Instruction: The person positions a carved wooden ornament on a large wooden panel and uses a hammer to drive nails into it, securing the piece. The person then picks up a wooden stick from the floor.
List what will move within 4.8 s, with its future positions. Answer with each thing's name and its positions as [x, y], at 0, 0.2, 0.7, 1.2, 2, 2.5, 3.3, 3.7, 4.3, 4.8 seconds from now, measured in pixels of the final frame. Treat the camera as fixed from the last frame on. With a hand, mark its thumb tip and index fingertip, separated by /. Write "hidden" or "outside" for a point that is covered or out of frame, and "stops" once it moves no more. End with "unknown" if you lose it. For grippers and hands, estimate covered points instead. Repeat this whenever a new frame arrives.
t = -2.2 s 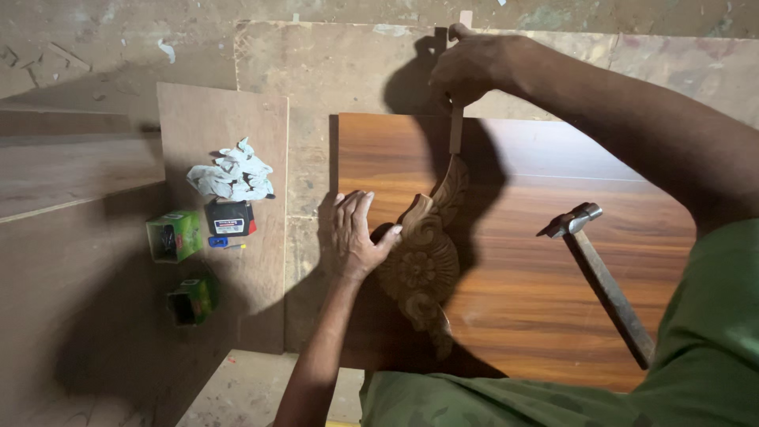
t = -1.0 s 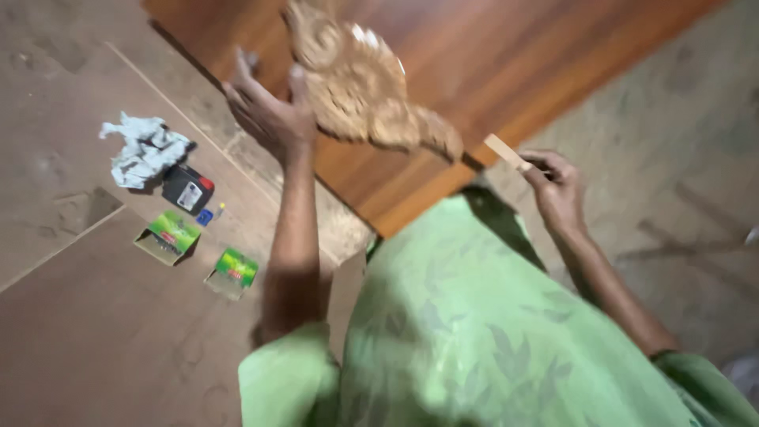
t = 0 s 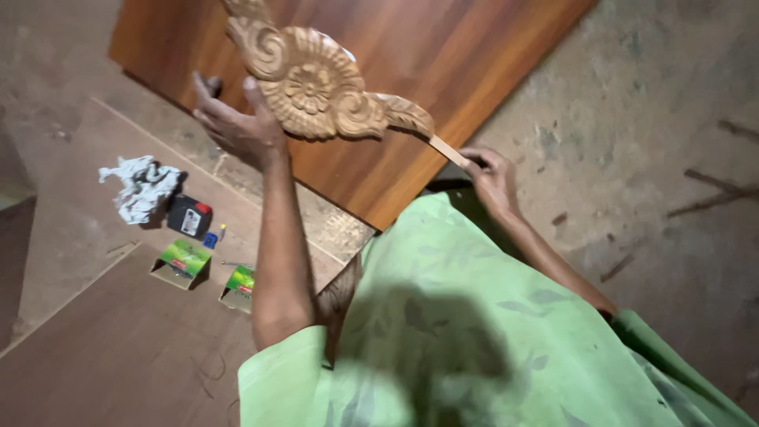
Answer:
thin wooden strip: [458, 158] [488, 122] outside outside outside outside outside [469, 162] [459, 152] [458, 152]
left hand: [250, 80]/[194, 75] [253, 83]/[192, 76] [259, 81]/[203, 81] [261, 75]/[205, 80] [265, 76]/[214, 82] [268, 79]/[216, 82] [255, 77]/[198, 73] [259, 75]/[200, 68] stops
right hand: [468, 163]/[465, 155] [489, 127]/[488, 117] outside outside outside outside [440, 1]/outside [477, 168]/[475, 162] [467, 158]/[463, 149] [466, 158]/[462, 150]

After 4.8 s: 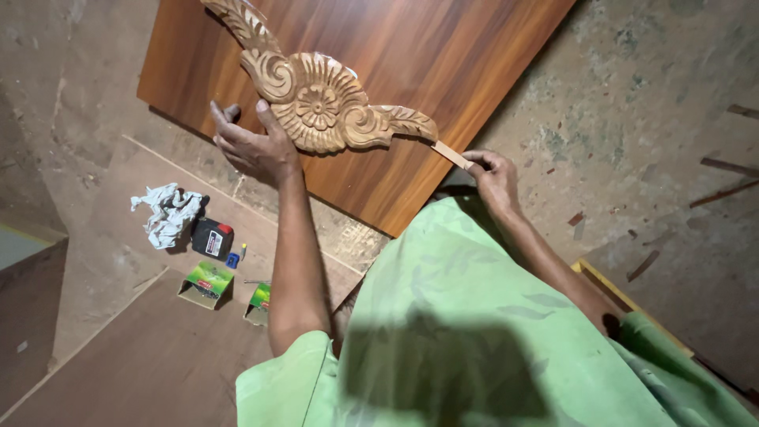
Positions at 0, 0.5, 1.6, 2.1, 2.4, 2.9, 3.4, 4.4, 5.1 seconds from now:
thin wooden strip: [460, 160] [471, 105] outside outside [238, 30] [413, 206] [404, 197] [412, 184] [413, 184]
left hand: [264, 104]/[211, 103] [267, 108]/[217, 107] [285, 100]/[242, 105] [282, 99]/[235, 107] [273, 99]/[214, 105] [330, 225]/[313, 222] [388, 218]/[368, 219] stops
right hand: [468, 165]/[463, 158] [486, 106]/[480, 97] outside outside outside [424, 216]/[399, 211] [428, 198]/[399, 198] [465, 125]/[450, 101] [462, 131]/[451, 109]

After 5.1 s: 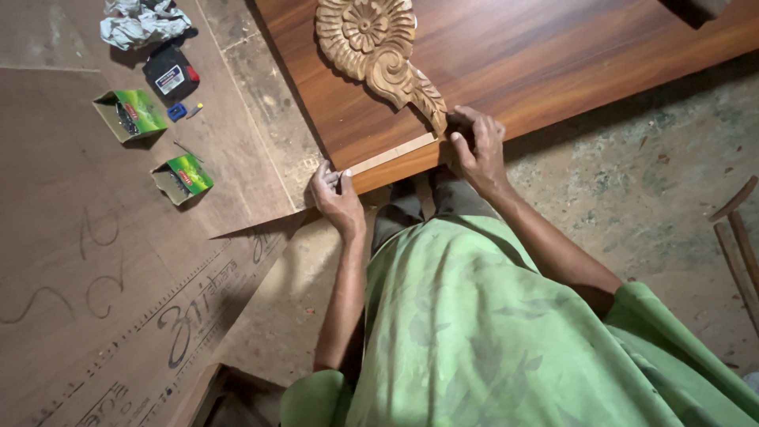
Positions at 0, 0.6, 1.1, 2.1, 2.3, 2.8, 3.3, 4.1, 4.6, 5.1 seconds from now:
carved wooden ornament: [365, 26] [366, 27] [366, 27] [369, 29] [373, 42] [375, 47] [374, 44] [368, 35] stops
right hand: [456, 136]/[460, 111] [443, 155]/[445, 140] [444, 155]/[444, 141] [446, 123]/[451, 107] [439, 132]/[449, 108] [431, 138]/[449, 105] [426, 139]/[452, 105] [421, 152]/[450, 105] [426, 153]/[451, 106] [428, 150]/[452, 105]

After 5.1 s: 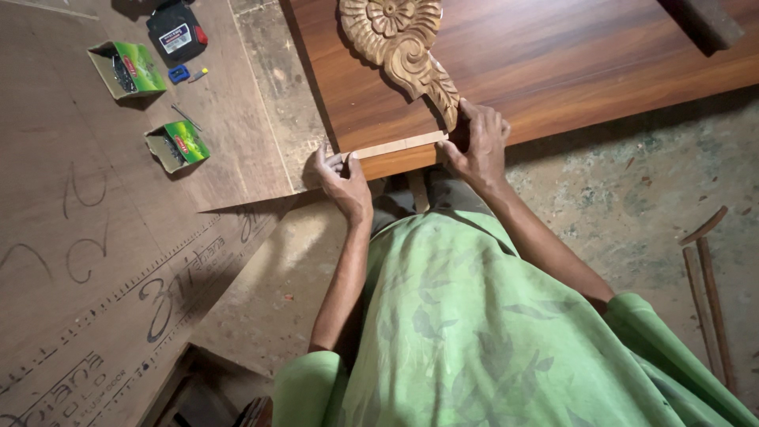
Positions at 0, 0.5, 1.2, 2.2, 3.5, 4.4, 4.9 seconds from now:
hammer with wooden handle: [712, 20] [712, 20] [712, 20] [712, 20] [684, 38] [532, 188] [492, 191]
left hand: [354, 155]/[320, 143] [353, 157]/[319, 144] [353, 156]/[321, 144] [354, 156]/[322, 144] [431, 103]/[453, 79] stops
right hand: [435, 144]/[466, 100] [435, 146]/[466, 100] [461, 124]/[464, 101] [455, 122]/[462, 102] [623, 7]/outside [512, 216]/[519, 197] [495, 219]/[504, 187]

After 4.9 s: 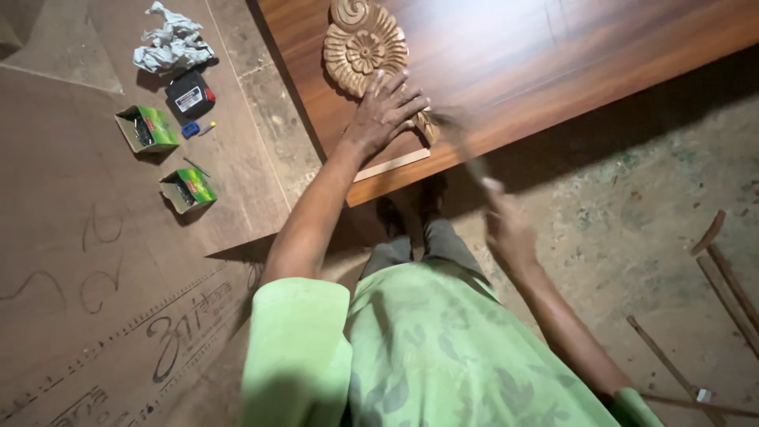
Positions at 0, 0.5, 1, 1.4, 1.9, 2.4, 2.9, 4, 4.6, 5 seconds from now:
thin wooden strip: [390, 165] [390, 165] [405, 160] [408, 186] [441, 196] [439, 184] [446, 184] outside outside outside
hammer with wooden handle: [474, 170] [462, 165] [504, 75] [508, 38] stops
left hand: [413, 124]/[428, 98] [413, 124]/[428, 97] [401, 158]/[401, 121] [397, 183]/[402, 167] [416, 189]/[430, 166] [417, 190]/[435, 163] [390, 138]/[391, 102] [319, 7]/outside stops
right hand: [489, 216]/[491, 184] [491, 209]/[488, 181] [516, 130]/[523, 98] [485, 111]/[490, 91] [458, 206]/[454, 202] [447, 185]/[447, 177] [451, 187]/[450, 179] outside outside outside

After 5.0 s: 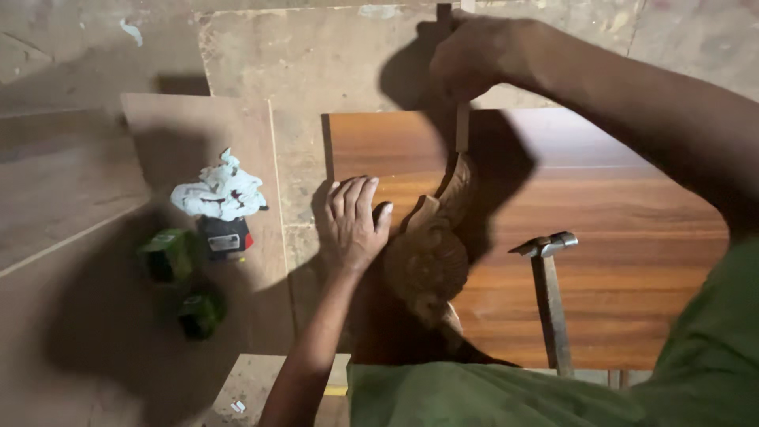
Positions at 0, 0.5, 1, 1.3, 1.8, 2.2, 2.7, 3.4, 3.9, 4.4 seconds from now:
thin wooden strip: [464, 104] [463, 125] [466, 108] [514, 114] [496, 91] [471, 98] [470, 95] [366, 198] [391, 152] [394, 151]
carved wooden ornament: [427, 263] [427, 263] [427, 263] [427, 263] [436, 259] [440, 263] [442, 261] [421, 270] stops
left hand: [389, 204]/[371, 177] [389, 205]/[374, 185] [390, 202]/[377, 180] [388, 205]/[375, 181] [470, 194]/[447, 177] [468, 193]/[447, 177] [468, 190]/[447, 175] [330, 191]/[325, 182] [341, 151]/[325, 142] [348, 148]/[322, 135]
right hand: [462, 102]/[475, 107] [462, 104]/[474, 110] [466, 88]/[475, 93] [526, 92]/[519, 98] [509, 66]/[504, 79] [465, 92]/[463, 102] [465, 76]/[464, 87] [394, 213]/[384, 199] [398, 196]/[393, 160] [397, 200]/[399, 161]

